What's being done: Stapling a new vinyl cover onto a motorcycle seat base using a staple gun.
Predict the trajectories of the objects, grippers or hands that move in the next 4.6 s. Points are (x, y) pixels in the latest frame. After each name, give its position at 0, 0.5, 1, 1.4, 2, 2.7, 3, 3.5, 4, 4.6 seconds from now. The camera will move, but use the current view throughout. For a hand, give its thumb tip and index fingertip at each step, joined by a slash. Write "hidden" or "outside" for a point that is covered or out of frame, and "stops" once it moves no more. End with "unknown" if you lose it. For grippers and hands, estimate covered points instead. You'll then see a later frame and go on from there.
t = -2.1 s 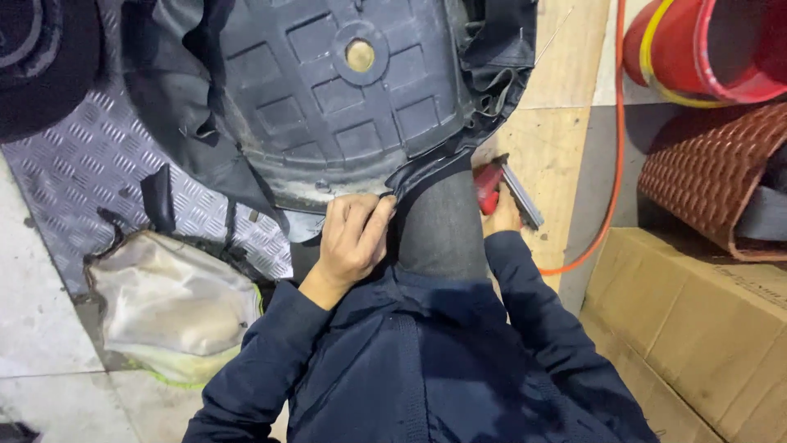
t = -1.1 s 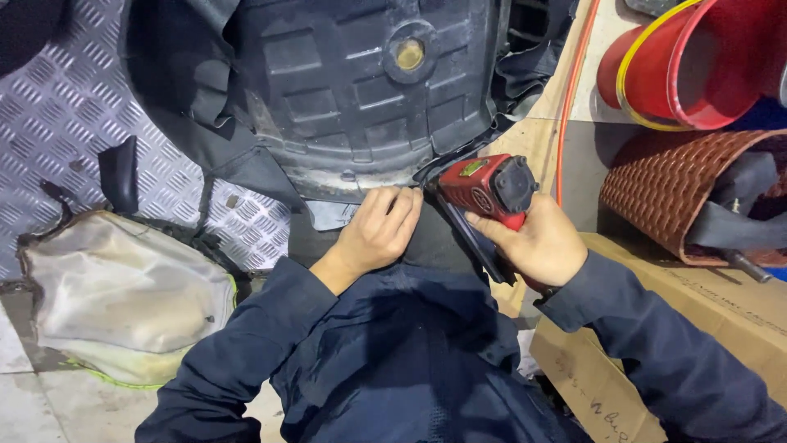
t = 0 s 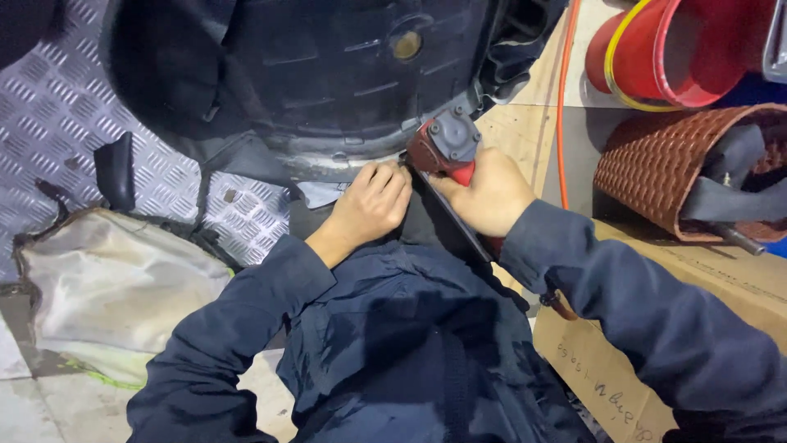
motorcycle seat base with black vinyl cover: (338, 68) (338, 69) (332, 64) (336, 64) (349, 41) (363, 16) (377, 14) (372, 5) (364, 13) (365, 25)
red pneumatic staple gun: (448, 158) (440, 154) (439, 151) (433, 150) (492, 183) (440, 236) (437, 242) stops
left hand: (409, 176)/(406, 169) (408, 175)/(401, 175) (407, 170)/(400, 172) (408, 170)/(399, 179) (409, 168)/(398, 139) (407, 163)/(397, 119) (386, 169)/(377, 134) (352, 156)/(355, 149) (366, 127)/(362, 132) (385, 156)/(390, 145)
right hand: (424, 171)/(449, 183) (426, 178)/(446, 185) (422, 175)/(435, 174) (422, 177)/(440, 181) (459, 195)/(477, 192) (450, 275)/(442, 213) (451, 220)/(445, 178) (378, 165)/(372, 134) (379, 143)/(392, 141) (376, 145)/(387, 145)

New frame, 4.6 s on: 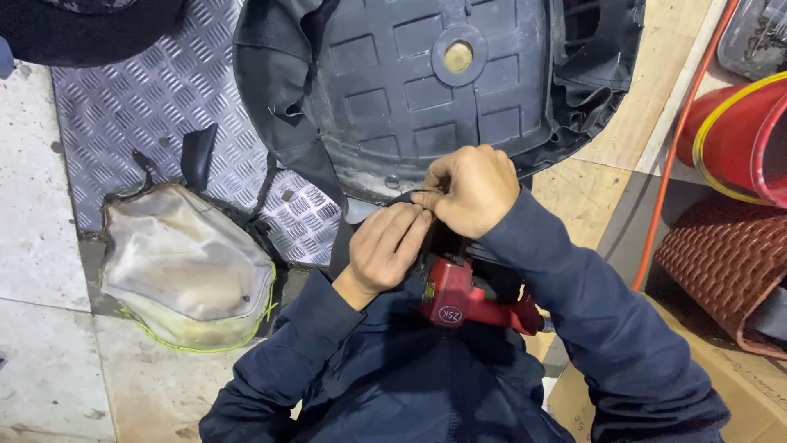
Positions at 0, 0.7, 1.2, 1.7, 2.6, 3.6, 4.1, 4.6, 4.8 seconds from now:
motorcycle seat base with black vinyl cover: (437, 89) (416, 87) (412, 91) (405, 85) (388, 89) (385, 84) (395, 90) (401, 106) (391, 88)
red pneumatic staple gun: (467, 299) (467, 299) (467, 299) (467, 299) (456, 289) (513, 232) (501, 203) (485, 189) (498, 197)
left hand: (427, 219)/(435, 209) (419, 230)/(428, 209) (411, 229)/(431, 211) (420, 222)/(442, 201) (434, 213)/(451, 192) (446, 203)/(454, 191) (443, 202)/(449, 175) (433, 187)/(434, 171) (436, 200)/(435, 172)
right hand: (424, 195)/(434, 197) (479, 251)/(446, 212) (441, 214)/(431, 207) (442, 195)/(439, 191) (457, 321)/(466, 283) (490, 259)/(500, 262) (468, 230)/(495, 228) (464, 213)/(493, 232) (476, 232)/(494, 214)

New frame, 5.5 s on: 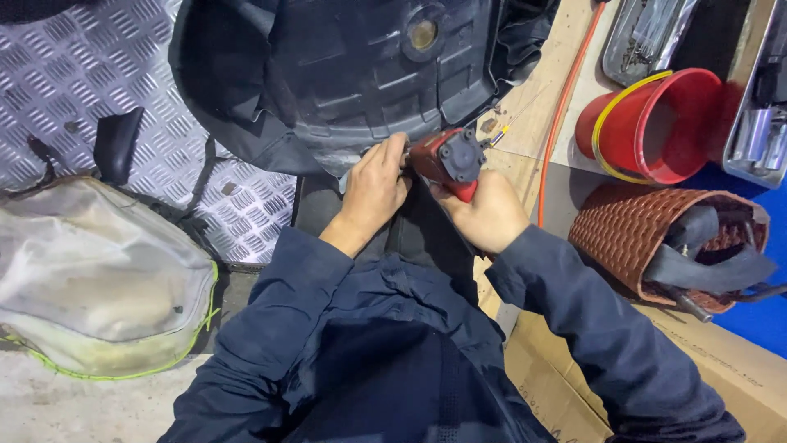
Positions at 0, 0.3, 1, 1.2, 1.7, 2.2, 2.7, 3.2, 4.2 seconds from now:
motorcycle seat base with black vinyl cover: (369, 68) (369, 66) (369, 59) (372, 58) (374, 60) (380, 59) (366, 55) (401, 39) (372, 36)
red pneumatic staple gun: (449, 165) (451, 156) (473, 159) (471, 162) (457, 150) (461, 147) (491, 181) (477, 203) (477, 203)
left hand: (399, 174)/(406, 144) (400, 176)/(404, 160) (413, 166)/(413, 157) (413, 166)/(416, 159) (406, 167)/(410, 154) (410, 171)/(412, 157) (416, 172)/(415, 146) (454, 154)/(452, 140) (431, 144)/(429, 136)
right hand: (431, 192)/(448, 198) (426, 175)/(450, 187) (446, 182)/(471, 208) (462, 192)/(462, 174) (440, 181)/(465, 191) (442, 182)/(463, 189) (485, 197)/(503, 186) (492, 176)/(498, 172) (428, 138)/(420, 151)

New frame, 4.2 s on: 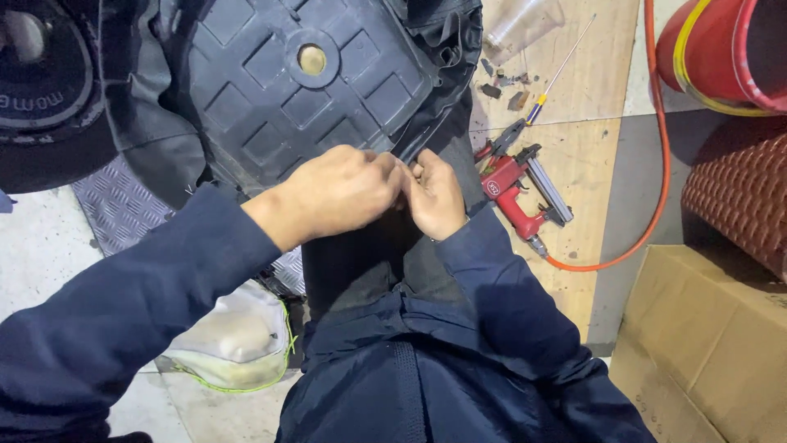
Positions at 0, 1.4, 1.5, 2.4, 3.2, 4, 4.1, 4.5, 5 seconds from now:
motorcycle seat base with black vinyl cover: (295, 92) (305, 102) (311, 90) (309, 120) (308, 117) (356, 105) (358, 105) (344, 119) (299, 212)
left hand: (387, 186)/(382, 177) (372, 61)/(346, 65) (341, 100)/(369, 70) (314, 233)/(299, 238) (299, 251)/(307, 233) (260, 193)/(259, 176) (251, 211)/(235, 195) (317, 261)/(325, 266) (282, 330)/(263, 314)
right hand: (403, 164)/(402, 177) (401, 167)/(397, 163) (410, 163)/(413, 172) (338, 230)/(339, 192) (316, 241)/(349, 240) (351, 232)/(378, 235) (349, 228)/(376, 232) (346, 231)/(372, 233) (318, 279)/(351, 285)

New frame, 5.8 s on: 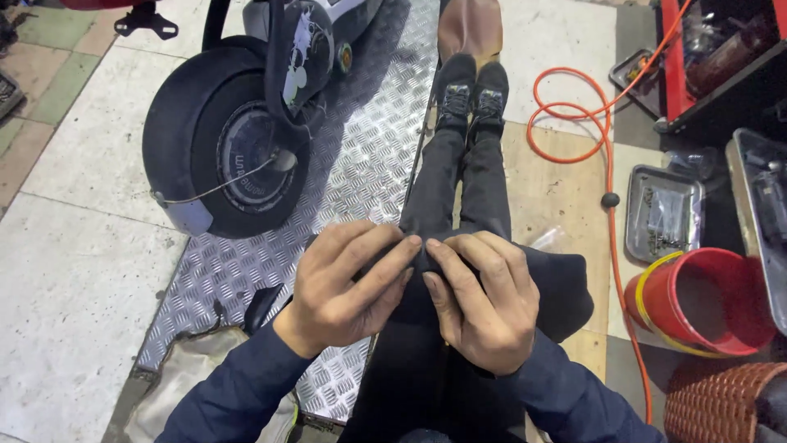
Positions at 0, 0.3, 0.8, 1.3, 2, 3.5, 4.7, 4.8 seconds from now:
motorcycle seat base with black vinyl cover: (437, 289) (443, 294) (445, 292) (424, 269) (427, 279) (467, 276) (436, 224) (430, 227)
left hand: (405, 265)/(417, 242) (416, 263)/(415, 239) (415, 264)/(404, 275) (393, 214)/(407, 258) (407, 323)/(393, 231) (447, 236)/(446, 222) (425, 304)/(433, 302) (431, 304)/(439, 301)
right hand: (427, 265)/(432, 241) (431, 269)/(439, 240) (438, 252)/(452, 275) (448, 220)/(465, 247) (494, 206)/(511, 253) (436, 272)/(456, 250) (443, 296)/(451, 308) (448, 292)/(453, 302)

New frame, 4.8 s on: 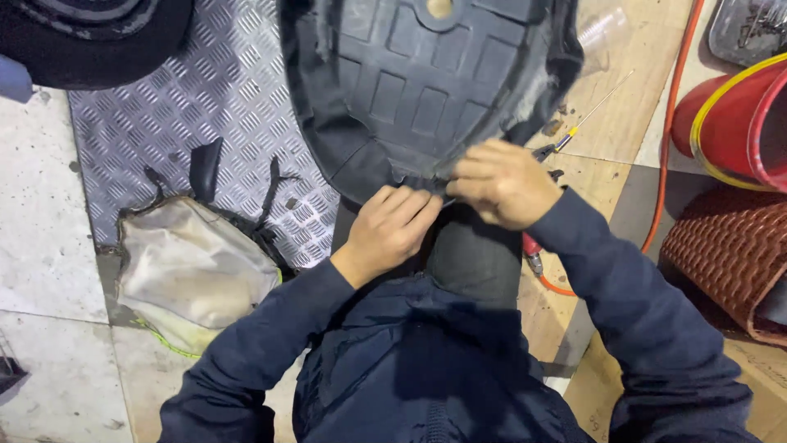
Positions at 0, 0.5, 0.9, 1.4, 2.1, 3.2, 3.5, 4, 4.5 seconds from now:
motorcycle seat base with black vinyl cover: (428, 74) (389, 89) (393, 96) (410, 96) (403, 91) (448, 68) (450, 67) (450, 67) (460, 274)
red pneumatic staple gun: (532, 241) (526, 203) (555, 210) (478, 189) (571, 206) (559, 251) stops
left hand: (432, 207)/(443, 199) (438, 198)/(441, 189) (436, 202)/(438, 193) (442, 209)/(441, 217) (446, 212)/(443, 220) (470, 219)/(475, 166) (474, 191)/(457, 190) (460, 183)/(458, 171) outside/(394, 387)
right hand: (456, 184)/(464, 193) (498, 220)/(526, 202) (532, 218)/(562, 219) (466, 223)/(497, 229) (543, 215)/(564, 219) (488, 199)/(497, 170) (485, 199)/(488, 176) (479, 184)/(479, 169) (520, 222)/(531, 222)

